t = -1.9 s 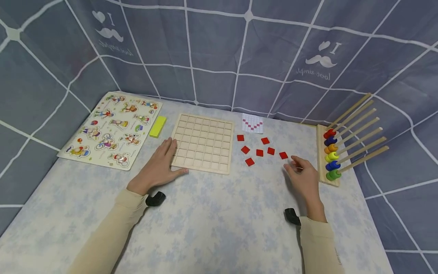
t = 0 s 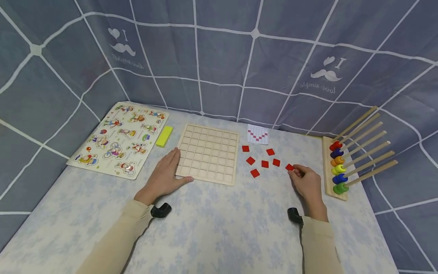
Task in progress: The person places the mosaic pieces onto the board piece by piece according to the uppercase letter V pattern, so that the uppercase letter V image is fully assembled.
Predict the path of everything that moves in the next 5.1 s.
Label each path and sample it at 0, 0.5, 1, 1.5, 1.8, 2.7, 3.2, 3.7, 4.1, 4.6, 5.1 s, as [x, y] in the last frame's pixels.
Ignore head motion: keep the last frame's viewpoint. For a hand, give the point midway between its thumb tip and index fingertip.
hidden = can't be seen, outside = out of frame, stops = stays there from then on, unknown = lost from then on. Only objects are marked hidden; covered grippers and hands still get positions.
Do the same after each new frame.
red square mosaic tile: [289, 167] [290, 169] [289, 170] [286, 168] [272, 164] [209, 164] [204, 165] stops
right hand: [291, 170] [289, 172] [290, 173] [285, 171] [270, 168] [210, 167] [204, 168] stops

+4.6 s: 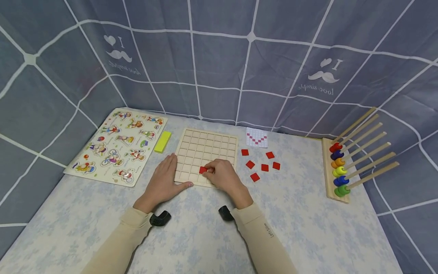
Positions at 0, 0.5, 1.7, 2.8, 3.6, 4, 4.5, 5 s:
red square mosaic tile: [276, 165] [276, 165] [276, 165] [276, 167] [278, 166] [278, 165] [271, 162] [246, 159]
right hand: [201, 171] [202, 172] [278, 167] [277, 169] [279, 169] [278, 168] [272, 165] [247, 162]

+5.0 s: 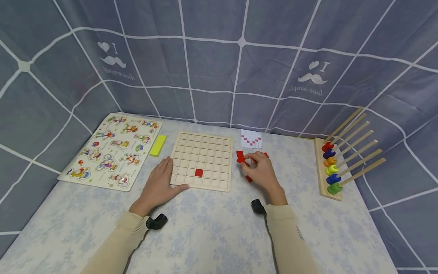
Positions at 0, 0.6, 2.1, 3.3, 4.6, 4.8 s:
red square mosaic tile: [241, 160] [203, 162] [192, 164] stops
right hand: [241, 163] [204, 164] [191, 164] [260, 169] stops

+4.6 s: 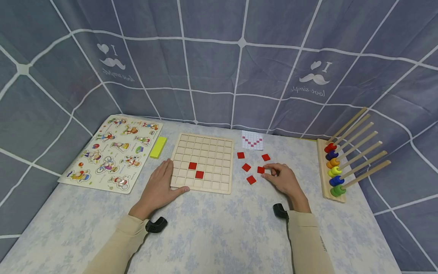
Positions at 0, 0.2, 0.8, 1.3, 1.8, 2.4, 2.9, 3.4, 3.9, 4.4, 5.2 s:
red square mosaic tile: [261, 170] [261, 170] [261, 164] [236, 156] [206, 158] [191, 156] [187, 157] stops
right hand: [262, 172] [262, 173] [261, 167] [236, 158] [205, 159] [190, 156] [187, 157] [185, 157] [185, 158] [185, 157] [257, 153]

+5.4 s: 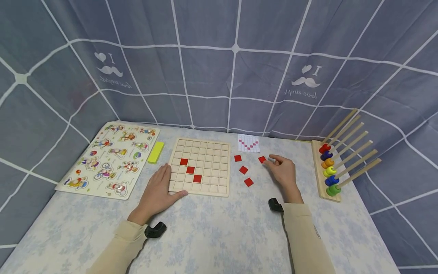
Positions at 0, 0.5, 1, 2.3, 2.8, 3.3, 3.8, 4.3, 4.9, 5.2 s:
red square mosaic tile: [262, 159] [262, 159] [262, 159] [263, 159] [245, 154] [201, 151] [182, 153] [178, 153] stops
right hand: [264, 158] [262, 161] [263, 160] [262, 163] [244, 156] [201, 153] [182, 153] [177, 154] stops

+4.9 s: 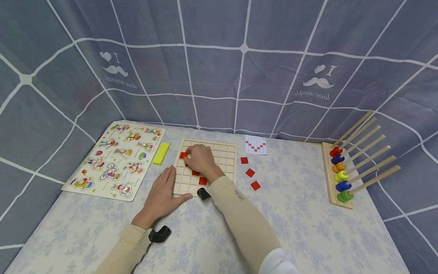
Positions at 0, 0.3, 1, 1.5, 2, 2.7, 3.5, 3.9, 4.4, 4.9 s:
red square mosaic tile: [255, 186] [255, 186] [255, 186] [255, 186] [255, 186] [256, 187] [250, 185] [229, 177] [216, 171] [214, 173]
right hand: [183, 155] [183, 154] [193, 153] [252, 174] [254, 186] [256, 188] [249, 186] [228, 177] [214, 172] [212, 174]

